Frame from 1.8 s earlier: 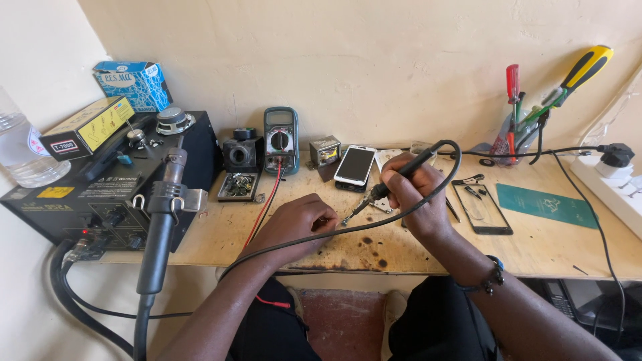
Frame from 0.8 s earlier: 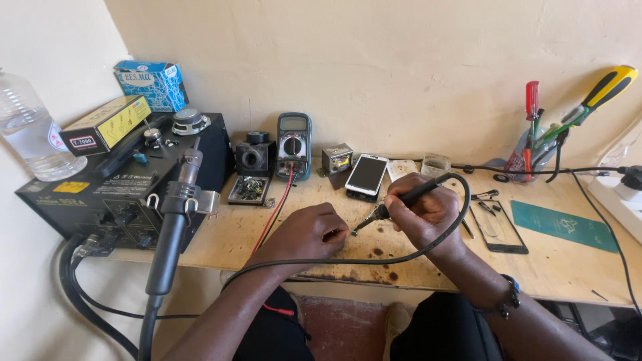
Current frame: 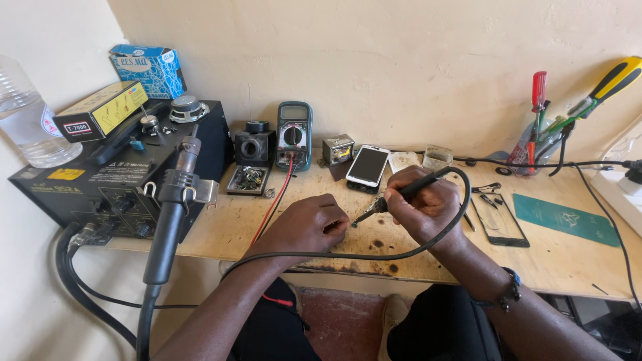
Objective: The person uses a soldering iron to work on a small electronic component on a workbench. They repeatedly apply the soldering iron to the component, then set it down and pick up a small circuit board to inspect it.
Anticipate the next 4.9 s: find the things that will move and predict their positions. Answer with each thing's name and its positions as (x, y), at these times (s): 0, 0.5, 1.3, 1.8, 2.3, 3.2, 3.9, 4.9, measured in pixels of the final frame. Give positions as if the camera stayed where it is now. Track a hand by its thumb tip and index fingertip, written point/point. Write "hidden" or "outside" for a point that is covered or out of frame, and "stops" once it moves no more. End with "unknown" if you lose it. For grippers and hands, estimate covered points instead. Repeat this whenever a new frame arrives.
right hand: (389, 188)/(391, 194) (388, 188)/(390, 194) (388, 188)/(391, 194) (386, 188)/(388, 196) (389, 187)/(392, 195) (400, 180)/(401, 188) (394, 187)/(394, 195) (388, 187)/(385, 181)

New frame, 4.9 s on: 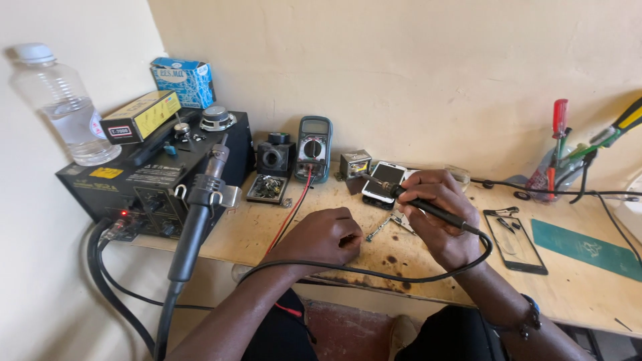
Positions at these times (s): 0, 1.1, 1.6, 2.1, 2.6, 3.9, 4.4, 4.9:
black soldering iron: (413, 201) (415, 218) (413, 219) (412, 219) (414, 219) (413, 217) (418, 192) (426, 194)
left hand: (359, 240)/(357, 238) (357, 241)/(355, 235) (358, 240)/(358, 234) (357, 240)/(358, 235) (358, 241)/(356, 236) (356, 243)/(358, 238) (361, 246)/(363, 241) (354, 226)/(359, 223)
right hand: (406, 203)/(403, 198) (409, 207)/(412, 217) (407, 205)/(410, 217) (405, 206)/(407, 217) (407, 206)/(409, 217) (405, 204)/(408, 214) (414, 188)/(413, 186) (439, 174)/(421, 187)

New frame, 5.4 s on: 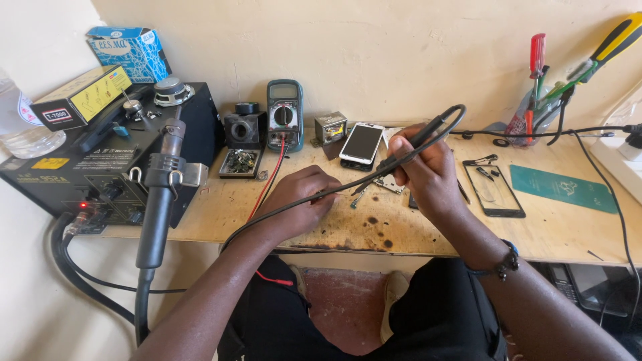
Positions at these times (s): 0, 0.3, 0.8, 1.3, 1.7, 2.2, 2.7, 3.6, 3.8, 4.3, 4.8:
black soldering iron: (402, 152) (401, 147) (398, 145) (393, 166) (391, 165) (389, 168) stops
left hand: (334, 192)/(341, 188) (333, 192)/(340, 188) (337, 194)/(340, 190) (339, 198)/(339, 198) stops
right hand: (398, 140)/(387, 155) (399, 133)/(388, 144) (388, 150)/(392, 139) (385, 161)/(390, 154) (382, 164)/(387, 158) (380, 166)/(385, 162) (379, 166)/(384, 162) (379, 169)/(382, 165) stops

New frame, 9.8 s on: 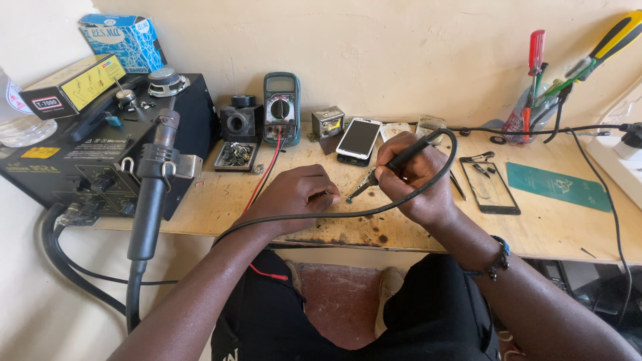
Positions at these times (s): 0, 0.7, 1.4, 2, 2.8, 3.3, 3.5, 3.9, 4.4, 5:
black soldering iron: (390, 165) (398, 160) (406, 149) (406, 151) (415, 152) (430, 133) (431, 133) (429, 135) (415, 163) (405, 164)
left hand: (335, 193)/(337, 194) (317, 167)/(314, 169) (326, 187)/(324, 186) (349, 204)/(345, 201) (346, 202)/(348, 199) (351, 210)/(343, 202) (349, 208)/(345, 201) (348, 208)/(345, 204) (344, 210)/(343, 203) (342, 210)/(345, 203)
right hand: (378, 166)/(384, 162) (388, 156)/(393, 152) (398, 148)/(405, 143) (393, 150)/(400, 144) (406, 148)/(414, 144) (424, 131)/(427, 128) (423, 131)/(427, 127) (421, 134)/(424, 130) (405, 161)/(408, 157) (395, 164)/(397, 158)

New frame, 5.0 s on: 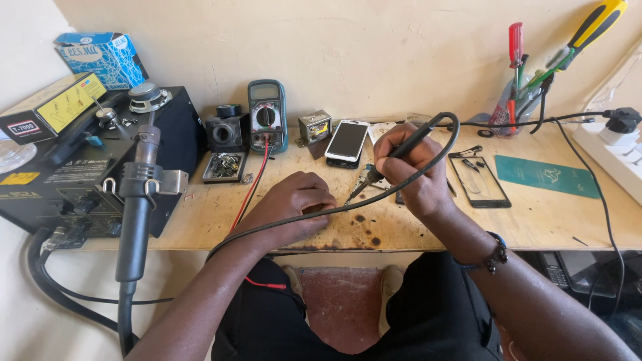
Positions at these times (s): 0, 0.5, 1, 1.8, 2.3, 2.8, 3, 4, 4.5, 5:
black soldering iron: (389, 160) (389, 160) (387, 163) (382, 165) (382, 167) (381, 168) (381, 169) (383, 167) (383, 166) (392, 144)
left hand: (331, 211)/(334, 203) (329, 204)/(333, 196) (333, 200)/(329, 198) stops
right hand: (380, 161)/(381, 154) (380, 160)/(381, 154) (377, 163)/(377, 157) (372, 168)/(373, 162) (370, 171)/(370, 165) (369, 172)/(370, 166) (370, 173)/(371, 167) (372, 172)/(374, 165) (373, 171)/(375, 165) (382, 145)/(382, 139)

